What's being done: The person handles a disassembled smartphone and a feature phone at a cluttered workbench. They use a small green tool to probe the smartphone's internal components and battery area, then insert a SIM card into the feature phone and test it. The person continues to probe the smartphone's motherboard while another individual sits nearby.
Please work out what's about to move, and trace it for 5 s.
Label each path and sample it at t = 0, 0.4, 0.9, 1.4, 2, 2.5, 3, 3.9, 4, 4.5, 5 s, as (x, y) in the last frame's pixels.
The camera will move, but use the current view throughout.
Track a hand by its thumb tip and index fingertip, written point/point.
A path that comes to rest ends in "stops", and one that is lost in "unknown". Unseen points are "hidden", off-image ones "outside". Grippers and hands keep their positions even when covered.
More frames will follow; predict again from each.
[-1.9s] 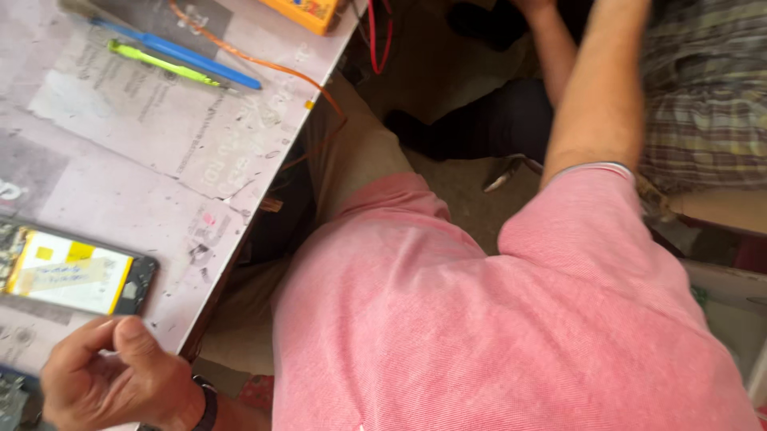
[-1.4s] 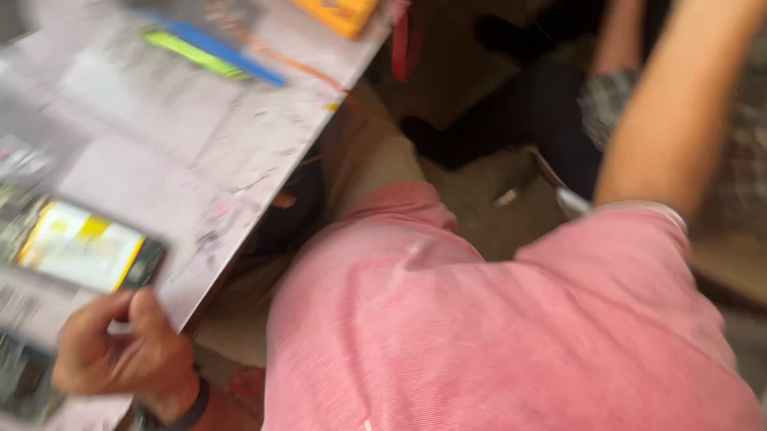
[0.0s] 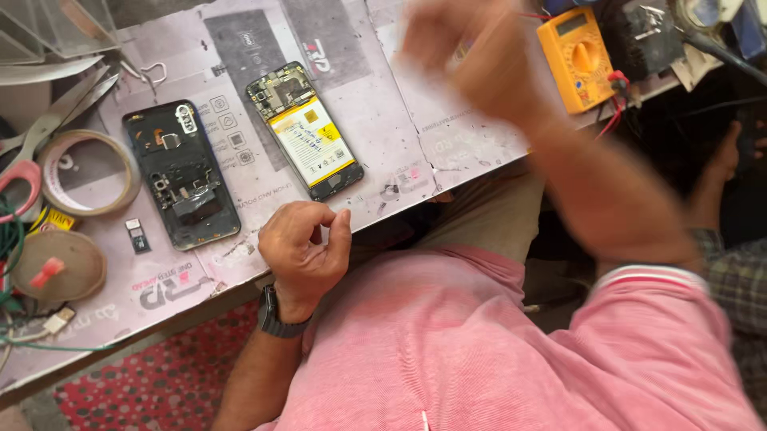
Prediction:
green precision screwdriver: (471, 73) (471, 73) (482, 39) (489, 48) (507, 63) (507, 63) (507, 63) (466, 54) (458, 50) (406, 72) (413, 122)
opened smartphone with yellow-edged battery: (304, 132) (304, 132) (304, 132) (304, 132) (304, 132) (304, 132) (318, 158) (359, 145) (361, 146) (365, 144) (356, 153)
blue-handled brush: (482, 58) (469, 36) (490, 33) (500, 53) (511, 74) stops
left hand: (345, 210)/(332, 223) (340, 208)/(326, 220) (337, 208)/(326, 224) (339, 221)/(330, 241) (346, 220)/(336, 236) (341, 222)/(332, 235) (352, 217)/(323, 191) (379, 221)/(352, 183) (379, 221)/(353, 183) (375, 217)/(357, 183) (371, 215)/(348, 184)
right hand: (394, 57)/(406, 43) (468, 66)/(481, 45) (490, 51)/(509, 50) (486, 58)/(503, 53) (354, 20)/(371, 26) (338, 62)/(344, 56) unknown

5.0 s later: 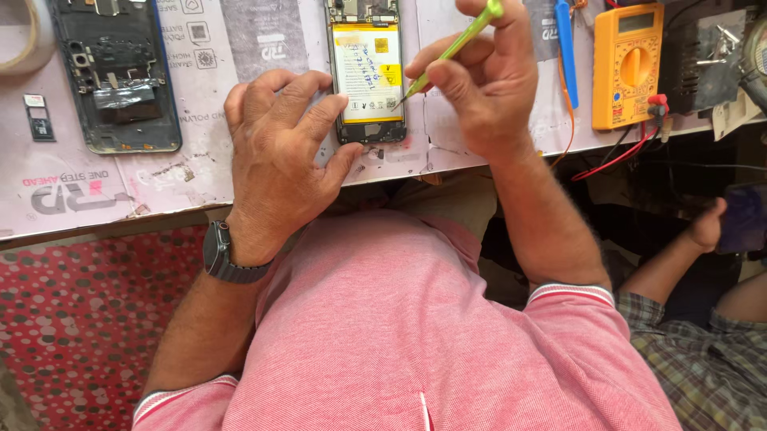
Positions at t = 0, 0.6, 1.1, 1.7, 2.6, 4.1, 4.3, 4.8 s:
green precision screwdriver: (453, 50) (445, 87) (442, 91) (395, 100) (406, 90) hidden hidden (402, 95)
opened smartphone with yellow-edged battery: (367, 62) (370, 54) (369, 58) (358, 42) (360, 41) stops
left hand: (356, 148)/(342, 99) (350, 141)/(337, 96) (352, 143)/(337, 96) (356, 125)/(351, 85) (358, 128)/(354, 89) (357, 127)/(354, 94) (355, 129)/(354, 94) (361, 128)/(355, 95)
right hand: (435, 66)/(466, 9) (420, 106)/(485, 48) (419, 111)/(479, 58) (383, 140)/(406, 113) (412, 111)/(418, 88) (408, 107)/(407, 90) (408, 102)/(405, 83) (411, 101)/(412, 79)

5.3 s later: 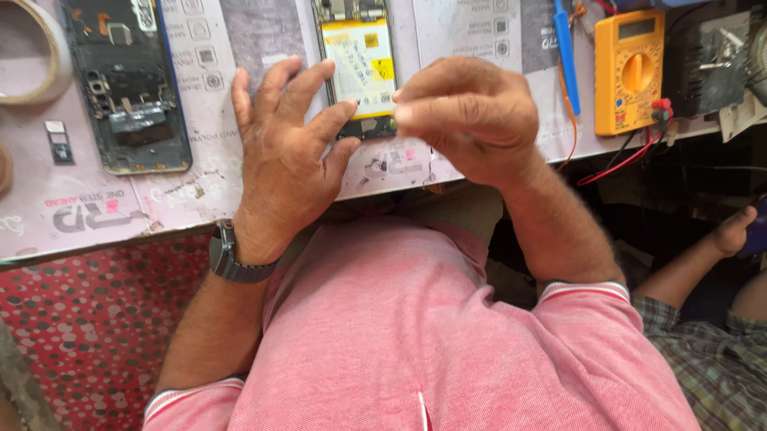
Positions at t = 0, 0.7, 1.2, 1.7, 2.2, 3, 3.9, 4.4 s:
green precision screwdriver: (400, 115) (407, 107) (412, 103) (405, 106) (460, 91) (367, 109) (320, 137) (314, 128)
opened smartphone with yellow-edged battery: (357, 60) (358, 60) (352, 61) (347, 61) (352, 53) (348, 77) (352, 74) (352, 70)
left hand: (356, 143)/(354, 105) (355, 141)/(350, 106) (361, 140)/(356, 119) (373, 139)/(364, 123) (168, 142)/(160, 137) (335, 160)/(329, 109) (337, 161)/(335, 116) (338, 160)/(334, 114)
right hand: (396, 134)/(399, 113) (421, 113)/(429, 78) (420, 113)/(434, 74) (416, 116)/(433, 76) (475, 97)/(515, 53) (371, 122)/(394, 76) (333, 156)/(332, 125) (330, 151)/(327, 132)

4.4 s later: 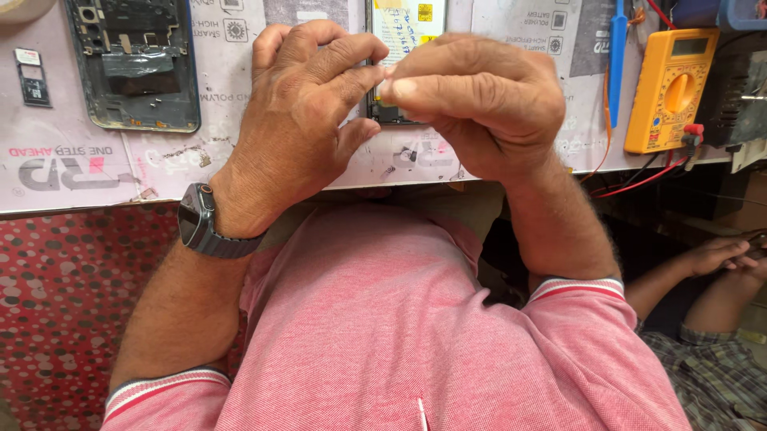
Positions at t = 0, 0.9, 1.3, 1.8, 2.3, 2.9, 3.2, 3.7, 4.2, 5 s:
green precision screwdriver: (380, 93) (390, 95) (392, 95) (394, 94) (397, 99) (400, 99) (401, 99) (420, 80) (439, 63) (432, 72)
opened smartphone with yellow-edged battery: (407, 30) (411, 28) (411, 27) (412, 28) (415, 29) (417, 28) (415, 29) (421, 27) (440, 25) (440, 25)
left hand: (369, 132)/(376, 78) (370, 126)/(378, 77) (372, 130)/(382, 80) (376, 131)/(381, 80) (376, 131)/(384, 82) (377, 127)/(380, 78) (374, 129)/(385, 73) (375, 130)/(381, 74) (372, 117)/(371, 86) (371, 109)/(359, 109)
right hand: (390, 123)/(398, 101) (388, 123)/(401, 89) (391, 117)/(392, 94) (396, 103)/(404, 67) (399, 106)/(402, 85) (387, 122)/(396, 89) (404, 106)/(405, 75) (396, 108)/(407, 73) (449, 71)/(480, 10) (448, 75)/(486, 16)

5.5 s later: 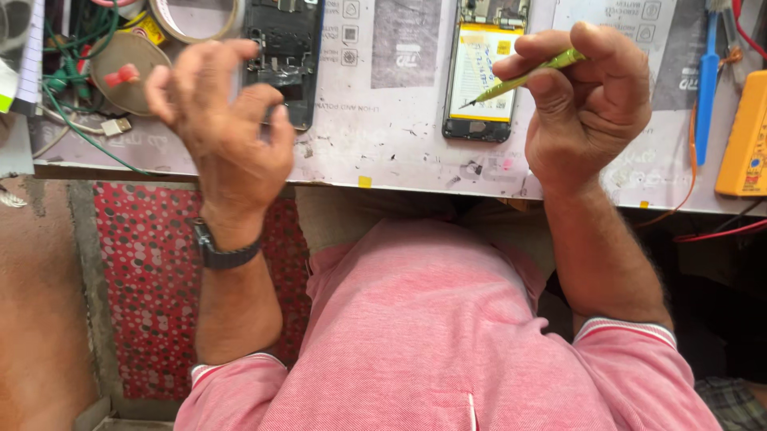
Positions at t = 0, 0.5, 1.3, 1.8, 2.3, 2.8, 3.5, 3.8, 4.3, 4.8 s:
green precision screwdriver: (525, 78) (551, 57) (619, 59) (637, 49) (631, 49) (631, 51) (629, 56) (619, 60) outside outside
left hand: (284, 110)/(274, 102) (435, 146)/(356, 46) (410, 163)/(263, 97) (412, 155)/(275, 95) (414, 150)/(286, 81) (415, 150)/(289, 81) (421, 150)/(336, 71) (423, 148)/(371, 82) (423, 145)/(387, 89) (430, 131)/(402, 76)
right hand: (541, 83)/(584, 35) (550, 66)/(612, 23) (591, 88)/(644, 76) (618, 65)/(674, 55) (609, 69)/(663, 54) (610, 69)/(664, 52) (605, 71)/(658, 54) (599, 71)/(651, 55) (536, 128)/(678, 2) outside

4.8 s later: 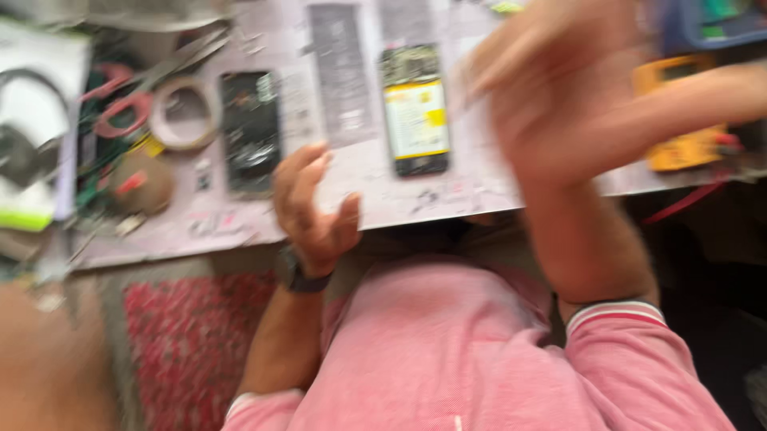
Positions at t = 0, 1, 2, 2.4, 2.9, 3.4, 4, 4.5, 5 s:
green precision screwdriver: (506, 8) (506, 8) (506, 8) (506, 8) (506, 8) (506, 8) (506, 8) (417, 57) (313, 113)
left hand: (353, 190)/(317, 159) (346, 180)/(332, 195) (334, 192)/(320, 206) (337, 191)/(323, 205) (338, 191)/(324, 206) (338, 189)/(324, 205) (333, 189)/(324, 203) (290, 211)/(281, 225) (234, 203)/(230, 225)
right hand: (682, 71)/outside (449, 130)/(407, 112) (496, 143)/(529, 80) (493, 125)/(501, 94) (497, 116)/(500, 99) (507, 109)/(502, 98) (524, 46)/(536, 35) unknown

